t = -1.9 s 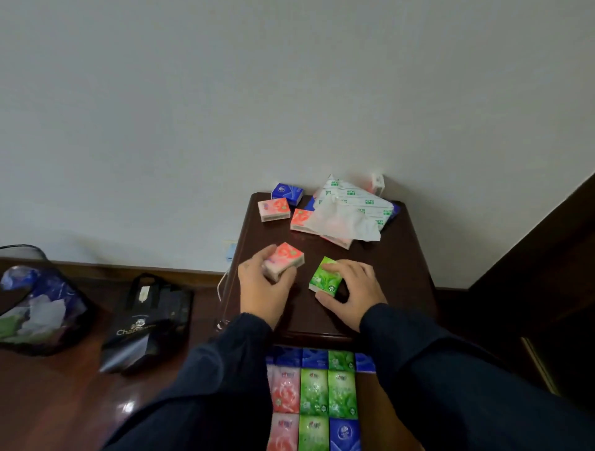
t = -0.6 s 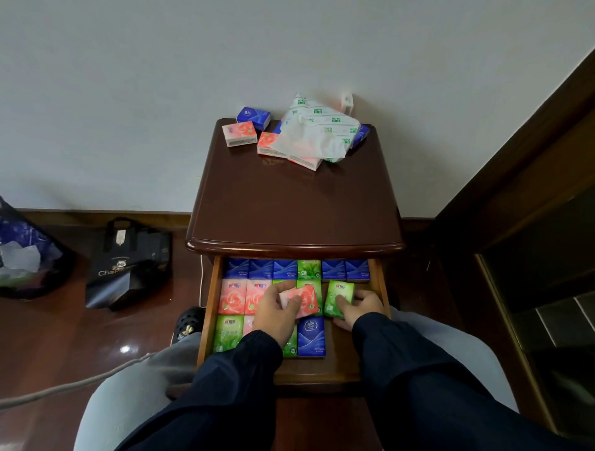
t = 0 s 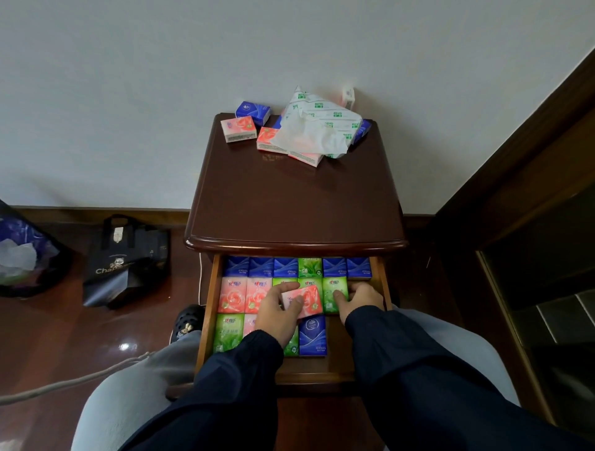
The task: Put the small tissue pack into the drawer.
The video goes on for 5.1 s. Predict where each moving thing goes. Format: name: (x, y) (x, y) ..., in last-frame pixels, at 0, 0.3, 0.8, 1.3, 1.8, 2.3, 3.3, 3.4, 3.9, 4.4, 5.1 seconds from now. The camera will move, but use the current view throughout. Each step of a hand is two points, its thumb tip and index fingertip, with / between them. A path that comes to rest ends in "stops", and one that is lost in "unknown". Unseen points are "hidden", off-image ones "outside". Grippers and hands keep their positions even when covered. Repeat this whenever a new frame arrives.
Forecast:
pink pocket tissue pack: (302, 300) (305, 298) (342, 300) (351, 301) (367, 298) (359, 296) stops
pink pocket tissue pack: (271, 139) (271, 139) (271, 139) (271, 139) (271, 139) (271, 139) (271, 139) (271, 139) (271, 139) (273, 147) (272, 160)
left hand: (300, 294)/(298, 285) (308, 295)/(300, 282) (341, 299)/(334, 281) (344, 296)/(339, 284) (339, 303)/(342, 286) (332, 320)/(346, 298) (274, 224)/(262, 200) (276, 223)/(255, 191) (276, 224)/(243, 182) stops
right hand: (337, 290)/(348, 289) (343, 294)/(351, 285) (344, 305)/(352, 283) (345, 327)/(349, 282) (356, 319)/(364, 279) (360, 319)/(366, 296) (307, 209)/(308, 207) (297, 196)/(298, 184) (261, 158)/(264, 134) (266, 192)/(258, 167) (264, 192)/(253, 177)

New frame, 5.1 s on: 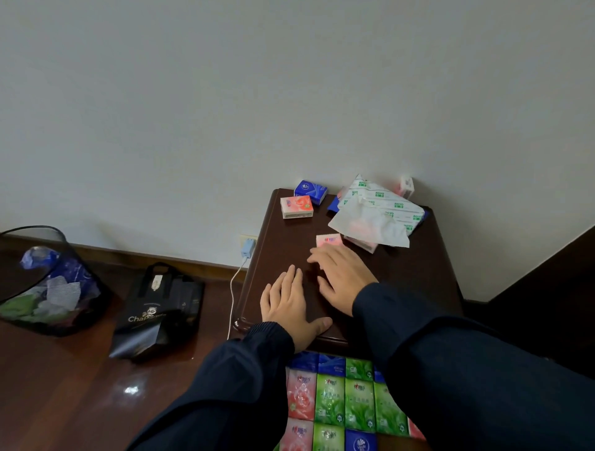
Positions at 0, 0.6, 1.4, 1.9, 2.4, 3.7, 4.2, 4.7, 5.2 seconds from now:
pink pocket tissue pack: (329, 244) (340, 267) (349, 291) (417, 450) outside stops
pink pocket tissue pack: (297, 206) (299, 206) (304, 317) (338, 435) (348, 448) outside stops
left hand: (329, 311)/(295, 264) (303, 228)/(285, 196) (313, 341)/(299, 294) outside/(347, 422) (357, 450)/(334, 409) outside/(389, 420) outside outside outside
right hand: (319, 278)/(309, 260) (331, 281)/(338, 250) (344, 301)/(356, 269) (406, 445)/(421, 425) outside outside/(417, 428) outside outside/(430, 447) outside

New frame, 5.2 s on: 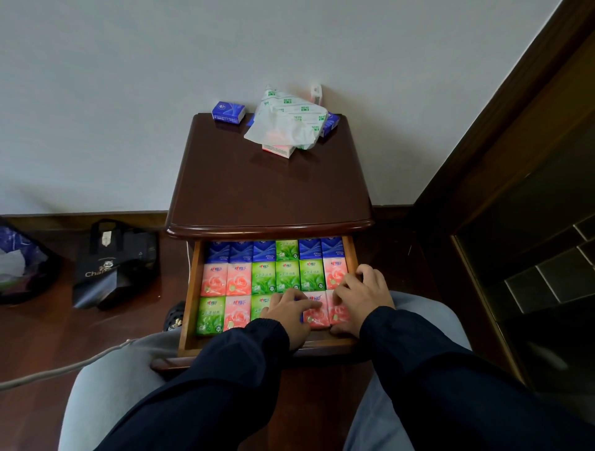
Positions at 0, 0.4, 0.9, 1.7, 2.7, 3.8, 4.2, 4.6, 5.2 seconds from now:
pink pocket tissue pack: (279, 147) (279, 147) (279, 147) (279, 147) (275, 171) (197, 275) (173, 285) (187, 285) (240, 272)
blue pocket tissue pack: (330, 124) (330, 124) (330, 124) (326, 134) (319, 166) (246, 278) (218, 266) (218, 264) (206, 264)
left hand: (308, 321)/(322, 302) (303, 315)/(317, 304) (275, 217)/(265, 197) (289, 192)/(261, 164) (286, 183)/(243, 149) (213, 290)/(181, 264) (171, 282)/(151, 273) (165, 278)/(163, 269) (191, 291)/(184, 260)
right hand: (329, 331)/(339, 297) (319, 324)/(331, 303) (330, 199)/(331, 180) (322, 148)/(327, 135) (311, 172)/(323, 159) (238, 280)/(252, 263) (218, 255)/(231, 255) (224, 257)/(232, 255) (223, 273)/(237, 259)

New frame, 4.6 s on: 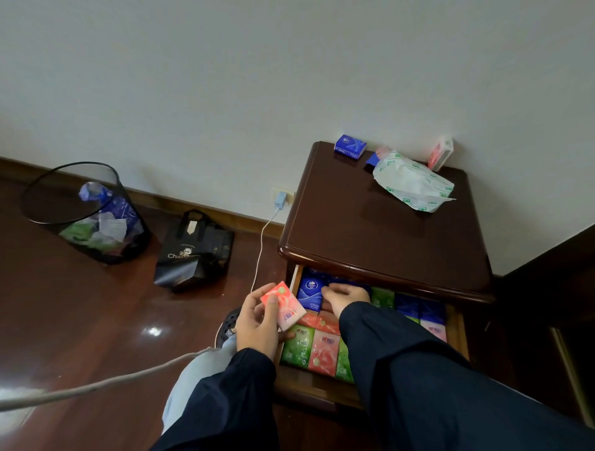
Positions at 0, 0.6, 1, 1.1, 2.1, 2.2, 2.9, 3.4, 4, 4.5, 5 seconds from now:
pink pocket tissue pack: (284, 306) (331, 306) (345, 310) (343, 306) (334, 301) stops
pink pocket tissue pack: (441, 153) (441, 153) (441, 153) (441, 153) (441, 153) (441, 153) (441, 153) (448, 149) (397, 216) (394, 218) (393, 218)
blue pocket tissue pack: (350, 146) (350, 146) (350, 146) (350, 146) (350, 146) (350, 146) (350, 146) (350, 146) (350, 146) (352, 147) (341, 176)
left hand: (274, 297)/(275, 288) (296, 318)/(297, 285) (314, 328)/(312, 295) (313, 328)/(312, 295) (315, 331)/(313, 296) (315, 329)/(316, 295) (355, 228)/(356, 218) (356, 231)/(357, 220) (341, 210)/(343, 192) (357, 159)/(357, 137) (358, 184)/(347, 172)
right hand: (322, 288)/(326, 287) (325, 306)/(336, 295) (341, 306)/(349, 301) (337, 303)/(351, 300) (333, 302)/(348, 291) (341, 301)/(355, 297) (457, 179)/(457, 171) (436, 157)/(437, 159) (400, 210)/(414, 198) (392, 212)/(409, 190) (392, 213)/(409, 193)

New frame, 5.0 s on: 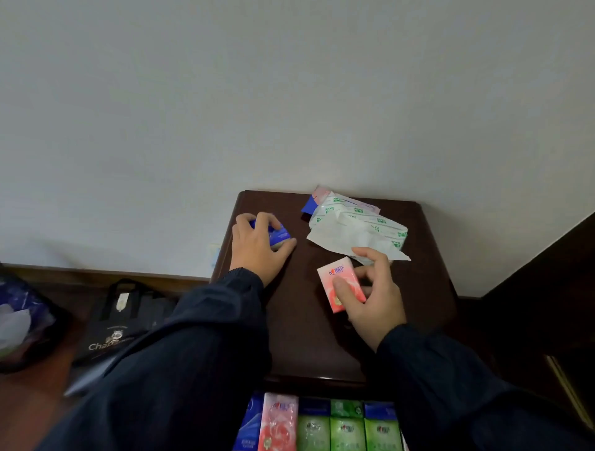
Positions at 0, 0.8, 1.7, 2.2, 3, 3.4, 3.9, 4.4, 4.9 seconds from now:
pink pocket tissue pack: (279, 421) (279, 421) (279, 421) (279, 421) (279, 421) (279, 421) (281, 389) (282, 383) (283, 380)
blue pocket tissue pack: (249, 423) (249, 423) (249, 423) (249, 423) (249, 423) (249, 423) (245, 394) (245, 389) (246, 385)
pink pocket tissue pack: (341, 285) outside outside outside outside outside (239, 434) (240, 428) (240, 418)
blue pocket tissue pack: (272, 233) outside outside outside outside outside (277, 432) (278, 427) (279, 416)
left hand: (294, 242)/(277, 229) outside outside outside outside/(201, 447) outside/(201, 447) outside/(203, 449) stops
right hand: (337, 283)/(353, 253) outside outside outside outside outside/(297, 436) outside/(290, 403) outside/(298, 397) (251, 449)/(300, 412)

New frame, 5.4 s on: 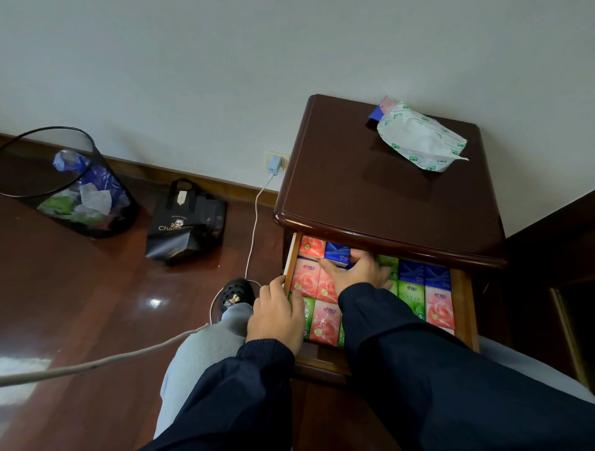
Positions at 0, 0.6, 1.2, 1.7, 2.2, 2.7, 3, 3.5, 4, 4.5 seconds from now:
large white and green soft tissue pack: (421, 137) (421, 137) (414, 131) (404, 208) (395, 297) (399, 288) (403, 270) stops
left hand: (295, 287)/(285, 275) (358, 214)/(358, 194) (381, 214)/(362, 180) (397, 226)/(360, 178) (369, 305)/(358, 259) (378, 296)/(364, 257) (377, 276)/(354, 254) (377, 281)/(354, 252) (373, 235)/(374, 256) (381, 206)/(363, 161)
right hand: (319, 256)/(345, 260) (405, 217)/(408, 229) (413, 161)/(435, 141) (417, 242)/(420, 215) (425, 311)/(421, 289) (411, 305)/(425, 295) (415, 281)/(426, 280) (416, 270)/(421, 279) (462, 254)/(466, 281) (419, 177)/(429, 151)

